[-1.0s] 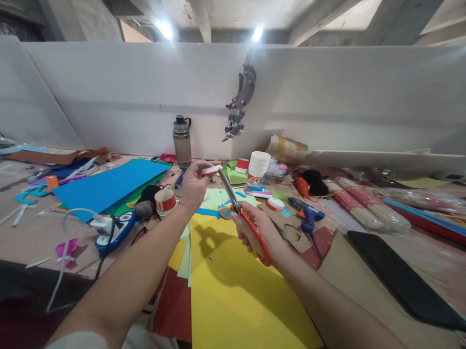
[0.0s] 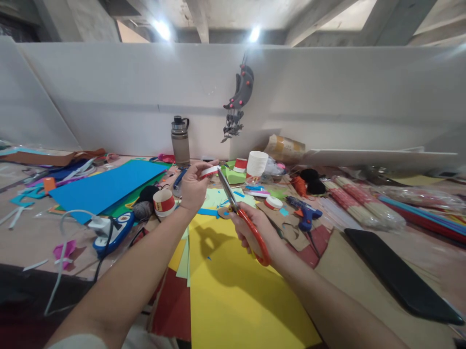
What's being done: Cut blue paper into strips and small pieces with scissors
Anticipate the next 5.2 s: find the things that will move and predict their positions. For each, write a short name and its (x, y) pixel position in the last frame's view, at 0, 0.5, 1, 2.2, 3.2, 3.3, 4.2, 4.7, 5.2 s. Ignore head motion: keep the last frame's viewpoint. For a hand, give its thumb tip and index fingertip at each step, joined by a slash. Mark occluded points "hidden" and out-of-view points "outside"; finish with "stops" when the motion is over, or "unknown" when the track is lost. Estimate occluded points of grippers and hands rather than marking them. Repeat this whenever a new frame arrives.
left hand: (218, 171)/(212, 168) (218, 170)/(212, 168) (219, 170)/(213, 167) (209, 166)/(203, 162) (214, 167)/(212, 165) (216, 168)/(213, 166) (219, 169)/(214, 168) (218, 168)/(213, 167) (214, 170)/(213, 169)
right hand: (228, 213)/(227, 215) (228, 213)/(227, 214) (228, 213)/(233, 217) (230, 213)/(231, 215) (244, 210)/(242, 198) stops

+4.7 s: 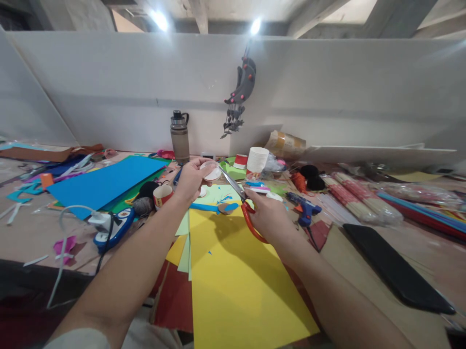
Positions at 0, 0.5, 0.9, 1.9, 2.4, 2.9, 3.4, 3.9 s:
red and yellow handled scissors: (244, 199) (243, 198) (244, 199) (263, 187) (243, 200) (240, 205) stops
red and white paper cup base: (210, 171) (209, 171) (210, 172) (236, 187) (207, 168) (211, 168) stops
left hand: (218, 163)/(214, 163) (215, 166)/(213, 164) (214, 167)/(214, 164) (242, 187)/(241, 185) (209, 168)/(210, 166) (213, 166)/(214, 164) (214, 168)/(216, 163) (214, 169)/(217, 164)
right hand: (247, 205)/(243, 193) (247, 205)/(243, 192) (247, 205)/(242, 194) (251, 188)/(252, 184) (235, 205)/(234, 202) (234, 207)/(234, 210) stops

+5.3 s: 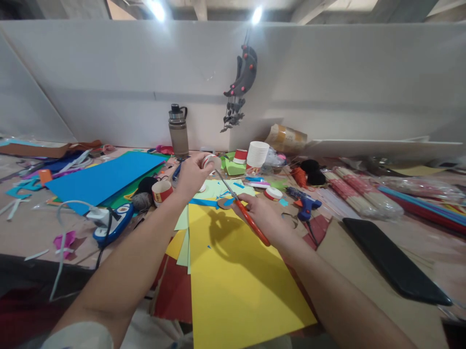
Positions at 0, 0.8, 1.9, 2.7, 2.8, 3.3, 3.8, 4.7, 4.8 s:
red and yellow handled scissors: (238, 201) (238, 203) (237, 204) (241, 196) (240, 196) (241, 194) stops
left hand: (212, 164)/(216, 160) (213, 160)/(216, 157) (214, 162)/(218, 158) (209, 159)/(206, 156) (210, 159)/(208, 156) (213, 159)/(206, 157) (216, 161)/(206, 158) (218, 163)/(214, 160) (218, 163)/(214, 160)
right hand: (232, 204)/(234, 207) (228, 206)/(231, 209) (228, 206)/(229, 207) (241, 203)/(239, 197) (242, 204)/(240, 195) (241, 201)/(241, 191) (242, 200)/(242, 187) (247, 199)/(245, 184) (247, 199)/(246, 184)

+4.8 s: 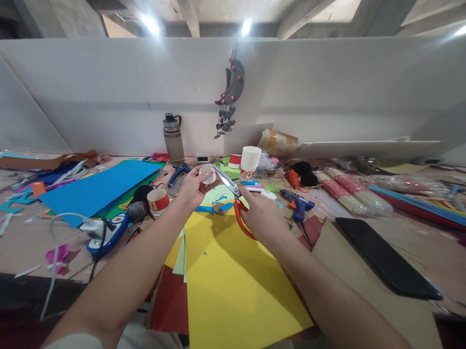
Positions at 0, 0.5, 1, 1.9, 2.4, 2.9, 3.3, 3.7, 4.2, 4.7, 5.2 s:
red and white paper cup base: (208, 174) (206, 174) (205, 174) (197, 169) (200, 170) (202, 174) (202, 167) (197, 164) (201, 166) stops
left hand: (212, 170)/(208, 167) (212, 170)/(207, 168) (209, 171)/(206, 168) (200, 167)/(199, 162) (202, 168)/(202, 164) (205, 171)/(204, 167) (203, 165)/(199, 160) (201, 164)/(192, 161) (206, 166)/(195, 164) stops
right hand: (242, 204)/(240, 189) (240, 204)/(238, 191) (240, 206)/(239, 192) (237, 203)/(233, 190) (238, 202)/(238, 190) (242, 204)/(239, 191) (244, 207)/(239, 191) (225, 215)/(224, 209) (224, 206)/(226, 216) (226, 206)/(226, 217) (226, 205)/(230, 218)

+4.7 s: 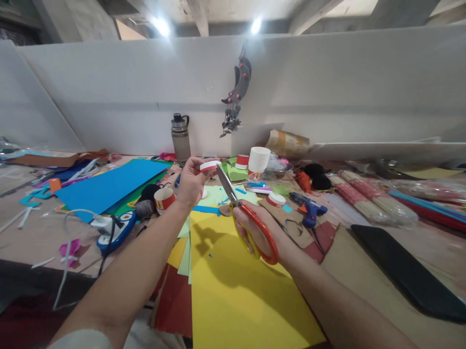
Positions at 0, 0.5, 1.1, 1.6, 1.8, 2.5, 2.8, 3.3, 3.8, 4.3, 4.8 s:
red and yellow handled scissors: (239, 206) (239, 205) (239, 205) (248, 202) (247, 201) (245, 204) (243, 205) (242, 205) (242, 205) (242, 206) (246, 202)
left hand: (215, 166)/(204, 165) (215, 166)/(204, 165) (218, 167)/(205, 166) (219, 166)/(215, 163) (206, 155)/(213, 159) (212, 163)/(216, 162) (212, 163)/(214, 161) (208, 165)/(213, 161) (209, 164)/(212, 161) (210, 165)/(213, 161) (202, 159)/(207, 156)
right hand: (233, 208)/(233, 219) (233, 206)/(236, 220) (232, 205)/(237, 220) (243, 201)/(242, 215) (244, 200)/(242, 217) (238, 203)/(233, 212) (233, 207)/(237, 214) (233, 207)/(237, 216) (234, 206)/(236, 218) (234, 205)/(235, 216) (239, 202)/(239, 213)

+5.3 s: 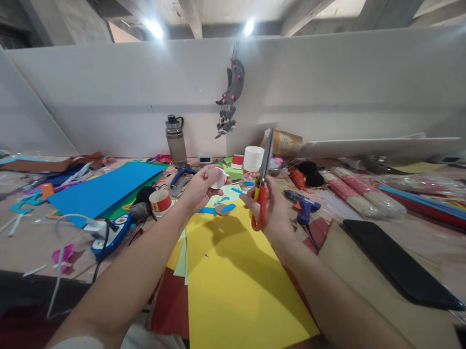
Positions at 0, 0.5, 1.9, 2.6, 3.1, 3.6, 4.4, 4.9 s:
red and yellow handled scissors: (261, 187) (264, 185) (249, 193) (239, 200) stops
red and white paper cup base: (216, 177) (232, 192) (219, 181) (203, 170) stops
left hand: (220, 170)/(222, 169) (242, 191)/(238, 189) (225, 176)/(222, 174) (207, 166)/(201, 162) (208, 167)/(197, 163) (213, 170)/(205, 162) stops
right hand: (242, 195)/(252, 180) (243, 195)/(255, 180) (238, 196)/(241, 186) (240, 206)/(239, 193) (242, 203)/(241, 191) stops

